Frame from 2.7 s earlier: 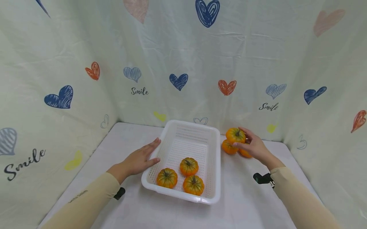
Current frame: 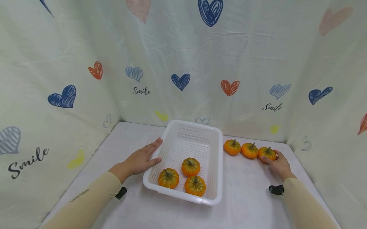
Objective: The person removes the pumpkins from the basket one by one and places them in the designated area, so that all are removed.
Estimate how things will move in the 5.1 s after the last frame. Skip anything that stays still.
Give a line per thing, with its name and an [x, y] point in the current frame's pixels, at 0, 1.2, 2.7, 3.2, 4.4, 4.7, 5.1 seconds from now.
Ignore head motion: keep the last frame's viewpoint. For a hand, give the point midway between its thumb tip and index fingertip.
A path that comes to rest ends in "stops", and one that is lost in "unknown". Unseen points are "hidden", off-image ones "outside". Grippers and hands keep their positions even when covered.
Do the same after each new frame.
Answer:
right hand: [271, 154] [271, 154] [278, 154] [278, 131] [195, 121] [188, 134] [185, 147]

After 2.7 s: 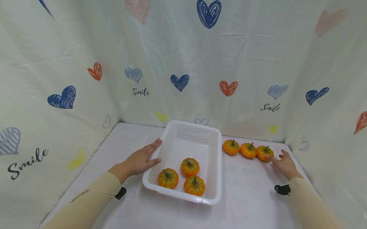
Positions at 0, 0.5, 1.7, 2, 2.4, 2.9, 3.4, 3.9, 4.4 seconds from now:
right hand: [277, 153] [276, 131] [194, 121] [187, 134] [184, 147] [180, 155] [177, 165] stops

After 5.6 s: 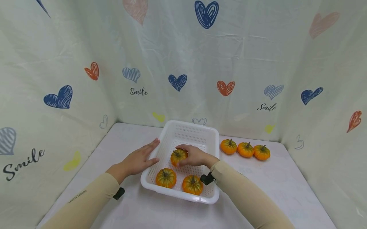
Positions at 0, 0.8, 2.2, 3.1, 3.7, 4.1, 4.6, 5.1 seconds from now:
small orange pumpkin: [179, 158] [181, 151] [193, 135] [219, 137] [232, 148] [234, 154] [234, 160] [234, 162]
right hand: [174, 158] [175, 151] [189, 134] [217, 136] [230, 146] [233, 152] [232, 159] [231, 161]

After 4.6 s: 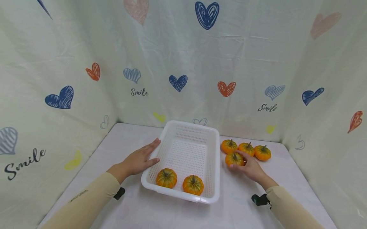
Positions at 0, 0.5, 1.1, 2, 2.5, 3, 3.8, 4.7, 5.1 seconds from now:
right hand: [232, 159] [232, 162] [232, 163] [233, 163] [236, 162] [237, 144] [198, 126] [174, 140] [168, 153]

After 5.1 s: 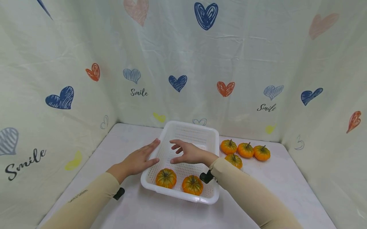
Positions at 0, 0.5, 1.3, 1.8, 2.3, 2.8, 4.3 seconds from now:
small orange pumpkin: [166, 178] [166, 178] [166, 178] [166, 175] [167, 174] [167, 174] [173, 158]
right hand: [167, 152] [166, 164] [165, 175] [166, 174] [165, 175] [164, 176] [170, 160]

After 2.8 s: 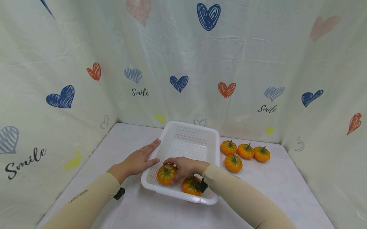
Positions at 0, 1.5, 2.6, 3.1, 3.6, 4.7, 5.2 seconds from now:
small orange pumpkin: [167, 174] [174, 159] [191, 142] [204, 140] [223, 141] [249, 153] [252, 158]
right hand: [165, 176] [171, 160] [190, 143] [203, 140] [223, 141] [250, 154] [253, 158]

